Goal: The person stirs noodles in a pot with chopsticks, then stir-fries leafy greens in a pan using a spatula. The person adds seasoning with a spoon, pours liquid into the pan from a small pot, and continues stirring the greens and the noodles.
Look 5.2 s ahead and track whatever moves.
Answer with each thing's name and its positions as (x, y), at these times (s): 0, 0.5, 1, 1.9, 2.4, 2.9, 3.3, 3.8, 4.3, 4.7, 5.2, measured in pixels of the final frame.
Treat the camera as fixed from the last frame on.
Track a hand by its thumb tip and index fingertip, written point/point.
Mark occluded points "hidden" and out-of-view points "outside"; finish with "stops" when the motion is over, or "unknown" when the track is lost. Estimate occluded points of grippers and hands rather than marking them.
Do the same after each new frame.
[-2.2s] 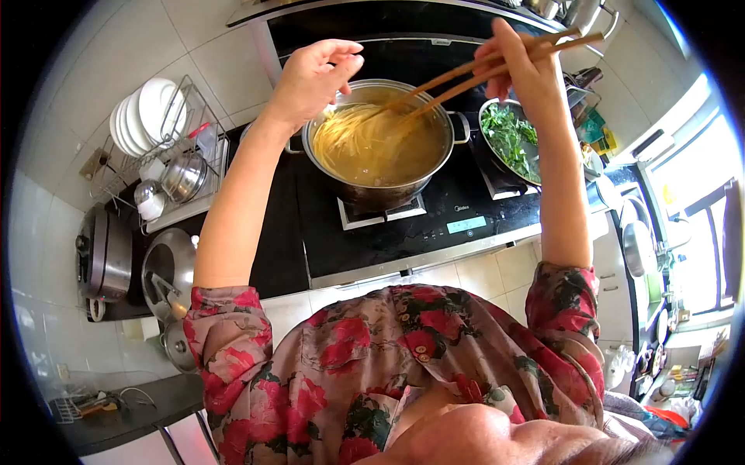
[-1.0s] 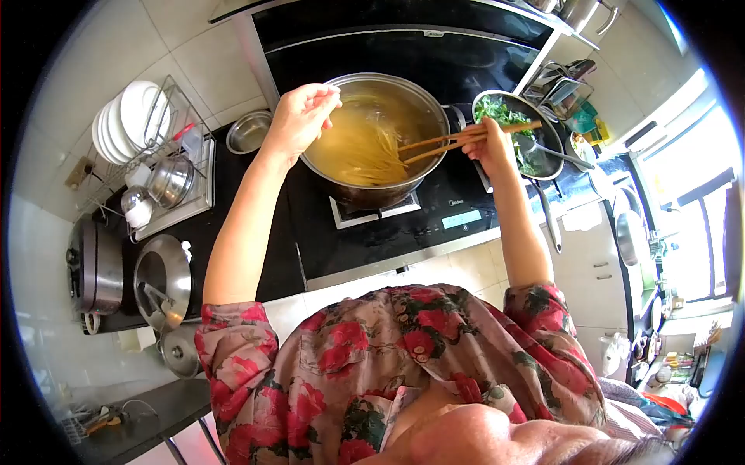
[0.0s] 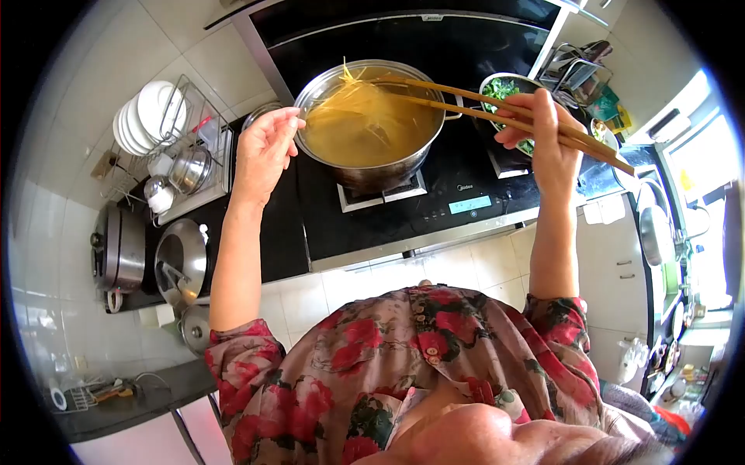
long wooden chopsticks: (501, 113) (409, 83) (272, 195) (282, 228) stops
frying pan with steel handle: (512, 105) (512, 105) (512, 105) (512, 105) (512, 105) (530, 118) stops
gray spatula: (571, 138) (571, 138) (571, 138) (571, 138) (571, 138) (558, 138) (560, 158) (572, 145) (581, 117) (551, 117) (561, 126)
left hand: (295, 120)/(300, 112) (214, 188)/(222, 177) (179, 227)/(179, 209) (433, 284)/(437, 266) (566, 212)/(562, 221) (545, 193)/(547, 201) (539, 190)/(544, 194) (546, 190)/(552, 194) (545, 192)/(549, 196) stops
right hand: (541, 92)/(510, 98) (391, 65)/(386, 84) (205, 241)/(225, 224) (491, 307)/(483, 295) (628, 195)/(625, 189) (591, 160)/(587, 145) (583, 159)/(592, 158) (617, 150)/(614, 149) (614, 127)/(617, 132) (577, 123)/(576, 131) (604, 144)/(603, 143)

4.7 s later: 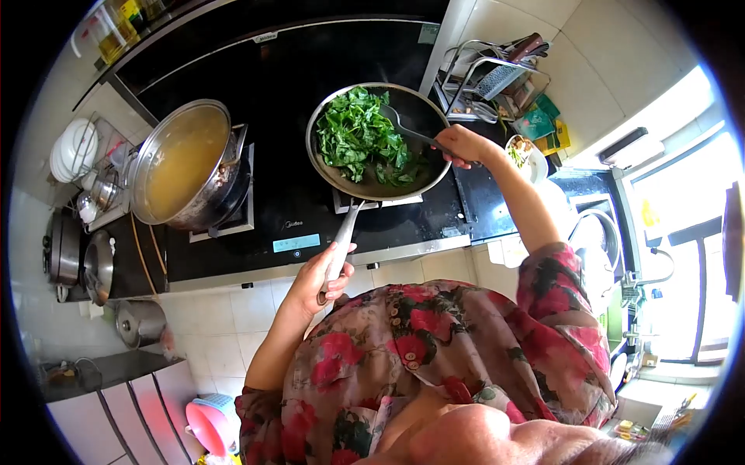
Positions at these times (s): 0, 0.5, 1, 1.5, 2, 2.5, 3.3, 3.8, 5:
gray spatula: (417, 135) (414, 149) (388, 110) (396, 176) (411, 143) (415, 132) (428, 106) (377, 115) (391, 143)
left hand: (332, 245)/(352, 248) (326, 245)/(348, 248) (323, 245)/(343, 248) (321, 247)/(341, 250) (319, 247)/(340, 251) (320, 246)/(341, 250) (316, 244)/(337, 250) stops
right hand: (441, 143)/(439, 154) (471, 172)/(471, 171) (417, 107)/(433, 113) (459, 185)/(456, 181) (471, 154)/(469, 153) (435, 133)/(440, 144) (460, 112)/(465, 114) (417, 103)/(430, 99) (430, 161)/(427, 158)

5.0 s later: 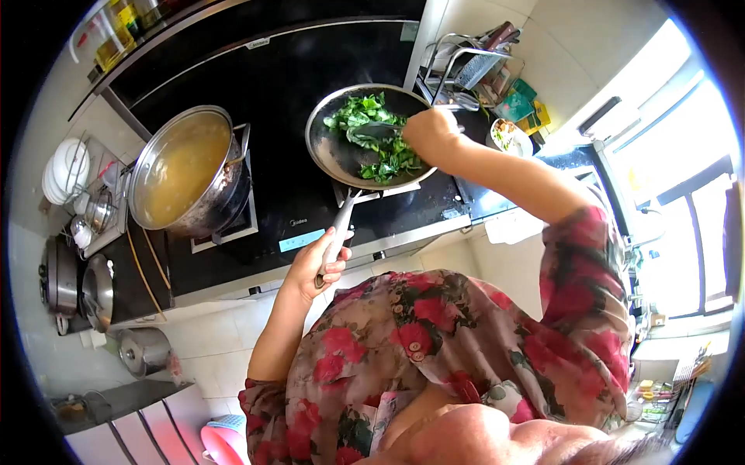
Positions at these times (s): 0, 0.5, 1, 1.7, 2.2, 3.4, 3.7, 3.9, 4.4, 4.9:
gray spatula: (390, 129) (424, 123) (388, 139) (387, 104) (390, 124) (401, 146) (404, 151) (438, 142) (400, 103) (412, 137)
right hand: (428, 142)/(424, 139) (451, 120)/(462, 128) (440, 156)/(440, 150) (414, 94)/(427, 100) (428, 122)/(443, 114) (402, 122)/(402, 123) (449, 157)/(447, 152) (490, 140)/(490, 142) (441, 113)/(442, 115) (453, 140)/(456, 139)

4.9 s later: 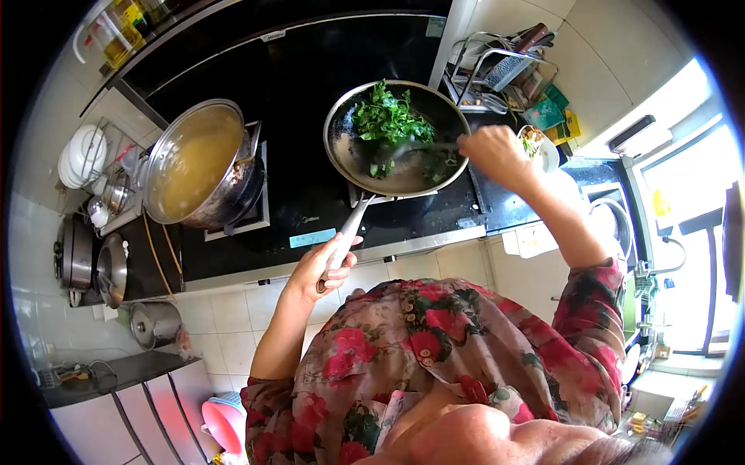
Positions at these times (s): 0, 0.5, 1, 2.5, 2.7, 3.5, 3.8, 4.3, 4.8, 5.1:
gray spatula: (428, 145) (412, 112) (405, 155) (426, 144) (440, 122) (398, 161) (449, 117) (410, 125) (391, 141) (450, 114)
right hand: (472, 152)/(475, 152) (440, 114)/(449, 113) (458, 167)/(457, 169) (462, 133)/(465, 131) (485, 125)/(480, 121) (456, 182)/(450, 171) (478, 121)/(482, 123) (451, 134)/(455, 134) (429, 162)/(427, 159) (492, 126)/(494, 123)

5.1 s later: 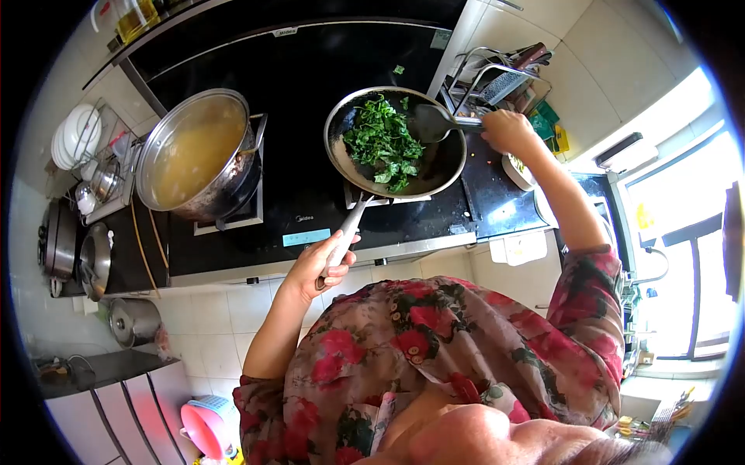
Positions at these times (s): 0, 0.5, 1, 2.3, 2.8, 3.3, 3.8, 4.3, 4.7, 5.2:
gray spatula: (452, 122) (417, 127) (426, 128) (401, 136) (417, 152) (448, 144) (432, 169) (419, 124) (417, 141) (409, 154)
right hand: (490, 136)/(492, 133) (447, 138)/(453, 140) (467, 141)/(475, 141) (436, 152)/(437, 151) (453, 169)/(450, 169) (491, 158)/(488, 156) (457, 195)/(459, 191) (444, 143)/(445, 145) (445, 153)/(447, 155) (435, 173)/(435, 170)

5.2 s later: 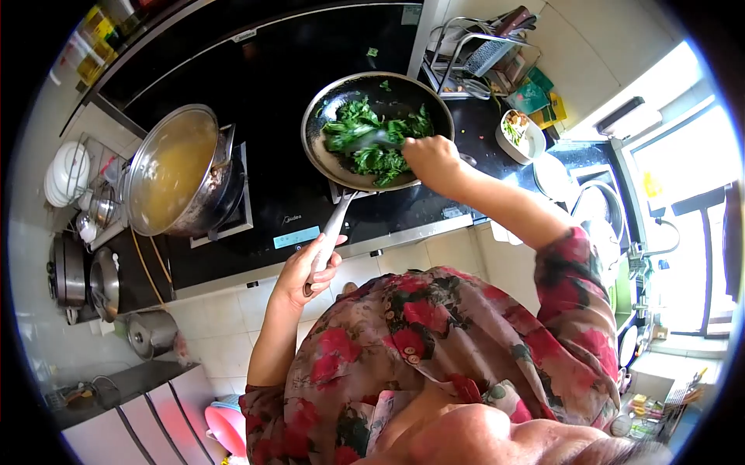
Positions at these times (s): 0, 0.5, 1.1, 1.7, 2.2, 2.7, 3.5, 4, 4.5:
gray spatula: (388, 142) (425, 131) (417, 144) (393, 127) (391, 120) (410, 133) (425, 141) (453, 142) (449, 130)
left hand: (319, 237)/(343, 240) (319, 236)/(342, 240) (321, 238)/(343, 241) (320, 238)/(342, 242) (319, 238)/(342, 241) (319, 234)/(342, 237) (309, 112)/(286, 84) outside outside
right hand: (417, 159)/(417, 155) (467, 143)/(467, 145) (454, 158)/(456, 158) (429, 135)/(431, 135) (424, 139)/(425, 140) (445, 142)/(446, 141) (468, 162)/(464, 159) (496, 176)/(487, 161) (481, 162)/(483, 143)

